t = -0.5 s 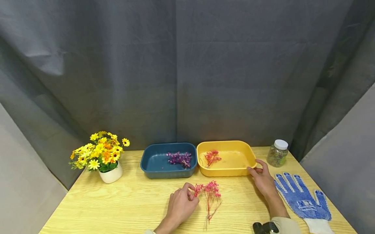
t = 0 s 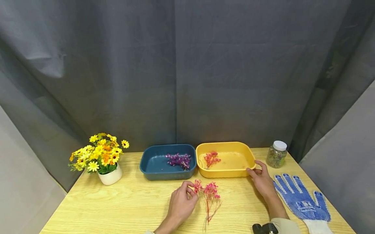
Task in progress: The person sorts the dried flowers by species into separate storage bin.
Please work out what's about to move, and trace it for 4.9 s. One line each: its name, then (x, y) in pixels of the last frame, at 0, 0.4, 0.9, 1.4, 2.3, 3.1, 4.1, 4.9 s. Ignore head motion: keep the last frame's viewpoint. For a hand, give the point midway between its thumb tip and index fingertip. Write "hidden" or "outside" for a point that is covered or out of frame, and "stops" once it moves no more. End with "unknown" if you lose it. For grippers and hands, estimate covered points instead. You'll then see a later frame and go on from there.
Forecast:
small pink dried flower sprig: (197, 187) (200, 178) (205, 162) (206, 155) (211, 158) stops
left hand: (200, 189) (204, 179) (208, 164) (208, 155) (211, 151) (212, 168) (210, 189) (213, 201)

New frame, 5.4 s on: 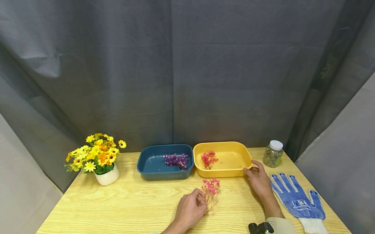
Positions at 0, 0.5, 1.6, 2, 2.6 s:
long-stemmed pink dried flower sprig: (211, 191) (210, 172) (208, 148) (209, 149) (215, 158)
left hand: (209, 198) (209, 181) (209, 155) stops

